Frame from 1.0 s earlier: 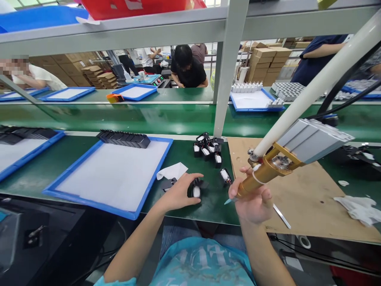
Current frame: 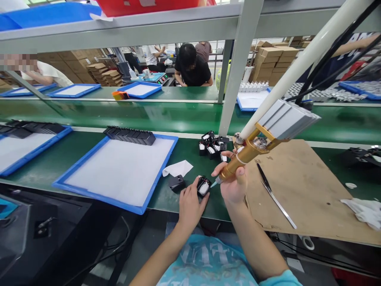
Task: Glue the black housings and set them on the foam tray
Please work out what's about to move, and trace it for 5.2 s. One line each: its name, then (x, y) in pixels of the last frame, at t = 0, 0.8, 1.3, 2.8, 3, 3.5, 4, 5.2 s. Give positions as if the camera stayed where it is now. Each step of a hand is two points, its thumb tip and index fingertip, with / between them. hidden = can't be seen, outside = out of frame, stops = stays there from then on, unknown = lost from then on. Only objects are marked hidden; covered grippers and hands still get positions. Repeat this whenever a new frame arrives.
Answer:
gold glue dispenser: (251, 149) (249, 148) (246, 151) (263, 157) (265, 157) (268, 158) (288, 167) (281, 167)
black charger housing: (203, 188) (200, 193) (204, 194) (209, 194) (208, 194) (206, 191) hidden (180, 187)
black charger housing: (231, 173) (231, 173) (231, 173) (231, 173) (231, 173) (231, 173) (231, 173) (202, 198)
left hand: (206, 194)/(200, 179) (203, 198)/(199, 188) (210, 197)/(205, 186) (211, 200)/(214, 190) (210, 198)/(215, 192) (205, 198)/(216, 192) (201, 189)/(206, 174) (207, 204)/(208, 191)
right hand: (240, 167)/(233, 155) (234, 167)/(230, 155) (230, 172)/(224, 160) (257, 175)/(249, 161) (257, 175)/(248, 161) (261, 178)/(252, 164) (281, 191)/(270, 171) (271, 188)/(259, 172)

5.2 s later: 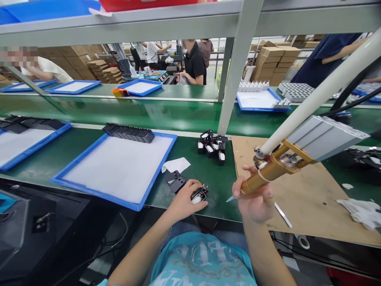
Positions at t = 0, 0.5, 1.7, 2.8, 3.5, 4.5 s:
black charger housing: (199, 195) (192, 201) (191, 199) (194, 191) (198, 197) (181, 193)
left hand: (204, 202)/(206, 189) (198, 206)/(193, 197) (200, 202)/(195, 192) (203, 194)/(203, 180) (198, 198)/(206, 184) (185, 189)/(181, 171)
right hand: (267, 187)/(256, 171) (236, 180)/(228, 166) (232, 180)/(221, 164) (255, 178)/(238, 167) (257, 181)/(245, 165) (258, 182)/(247, 168)

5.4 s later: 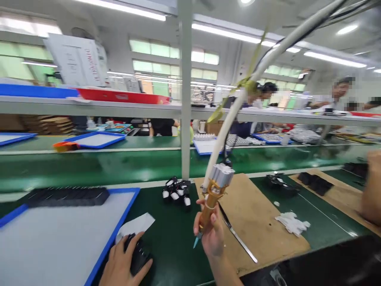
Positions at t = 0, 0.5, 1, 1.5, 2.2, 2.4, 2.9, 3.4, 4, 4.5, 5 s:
gold glue dispenser: (213, 199) (207, 200) (212, 179) (214, 167) (210, 159) stops
black charger housing: (134, 241) (134, 237) (131, 231) (167, 203) (163, 194) (159, 193) (150, 195) (146, 195) (140, 192) (164, 221) (165, 228)
black charger housing: (126, 254) (115, 251) (115, 242) (158, 207) (155, 199) (152, 198) (143, 198) (141, 199) (131, 198) (153, 232) (155, 241)
black charger housing: (118, 268) (98, 267) (99, 257) (147, 212) (145, 205) (142, 205) (137, 204) (137, 206) (123, 207) (143, 248) (143, 262)
black charger housing: hidden hidden hidden (196, 169) (196, 169) (196, 169) (182, 170) (173, 171) (164, 181) (151, 196) (151, 196)
black tweezers: (224, 215) (224, 215) (224, 215) (224, 215) (217, 201) (206, 189) hidden hidden (158, 171) (212, 252) (213, 273)
right hand: (213, 213)/(207, 204) (218, 211)/(211, 195) unknown

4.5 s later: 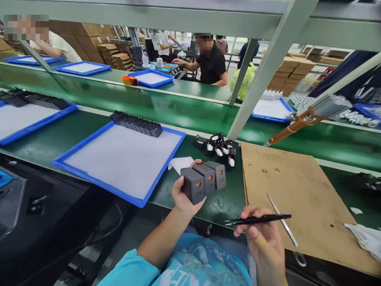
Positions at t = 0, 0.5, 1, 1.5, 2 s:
black charger housing: (217, 174) (218, 181) (217, 183) (214, 180) (212, 178)
black charger housing: (205, 179) (207, 188) (207, 189) (205, 188) (203, 186)
black charger housing: (193, 185) (194, 197) (194, 198) (193, 198) (190, 198)
black tweezers: (259, 219) (262, 240) (256, 242) (256, 249) (250, 256)
left hand: (182, 174)/(198, 160) (183, 186)/(196, 168) (184, 189)/(195, 171) (182, 191)/(192, 170) (180, 192)/(188, 169)
right hand: (253, 226)/(255, 220) (235, 232)/(240, 227) (229, 233)/(231, 227) (230, 235)/(231, 230) (229, 238)/(225, 235)

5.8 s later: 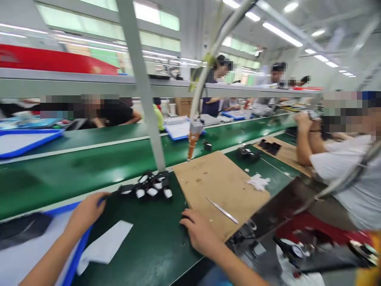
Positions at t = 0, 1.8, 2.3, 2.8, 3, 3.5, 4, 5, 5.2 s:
gold glue dispenser: (193, 140) (193, 140) (193, 140) (189, 141) (189, 145) (172, 198) (150, 205) (134, 221) (135, 218)
black charger housing: (126, 191) (118, 205) (135, 271) (133, 282) (131, 281) (138, 277) outside (129, 283) (131, 281)
black charger housing: (208, 146) (171, 224) (159, 224) stops
left hand: (106, 198)/(111, 196) (123, 213)/(116, 204) outside/(134, 242) outside/(130, 254) (132, 281)/(124, 258) (148, 274)/(139, 263) (144, 283)/(134, 269) (148, 270)/(138, 258) (149, 271)/(138, 256)
right hand: (188, 227)/(179, 223) (172, 230)/(169, 219) (197, 170)/(200, 156) (188, 156)/(191, 139) (187, 160)/(189, 146) (175, 212)/(165, 194) (156, 217)/(148, 209) (149, 234)/(141, 226) (160, 226)/(141, 215)

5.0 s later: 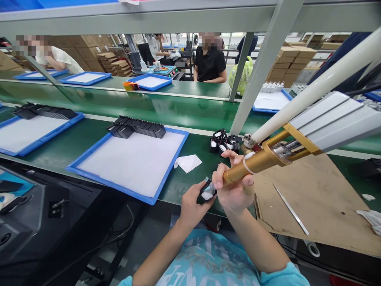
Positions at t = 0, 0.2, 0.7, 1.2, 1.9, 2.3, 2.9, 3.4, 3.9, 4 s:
gold glue dispenser: (269, 156) (269, 154) (283, 153) (292, 154) (306, 161) (313, 162) (289, 155) (274, 149) stops
black charger housing: (207, 191) (208, 191) (204, 186) (207, 188) (162, 162) (158, 163) stops
black charger housing: (227, 173) (227, 173) (227, 173) (227, 173) (227, 173) (227, 174) (213, 185) (208, 188) stops
left hand: (213, 194)/(208, 182) (212, 195)/(208, 181) (203, 181)/(208, 176) (210, 190)/(210, 185) (168, 162)/(160, 150) (234, 183)/(217, 157) (216, 194)/(215, 172) (209, 192)/(206, 182) stops
right hand: (248, 175)/(236, 165) (261, 176)/(238, 157) (277, 172)/(253, 159) (282, 173)/(263, 163) (295, 181)/(278, 163) (303, 186)/(287, 165) (275, 172)/(260, 159) (251, 164)/(246, 156) (253, 166)/(245, 158) (253, 167)/(247, 155)

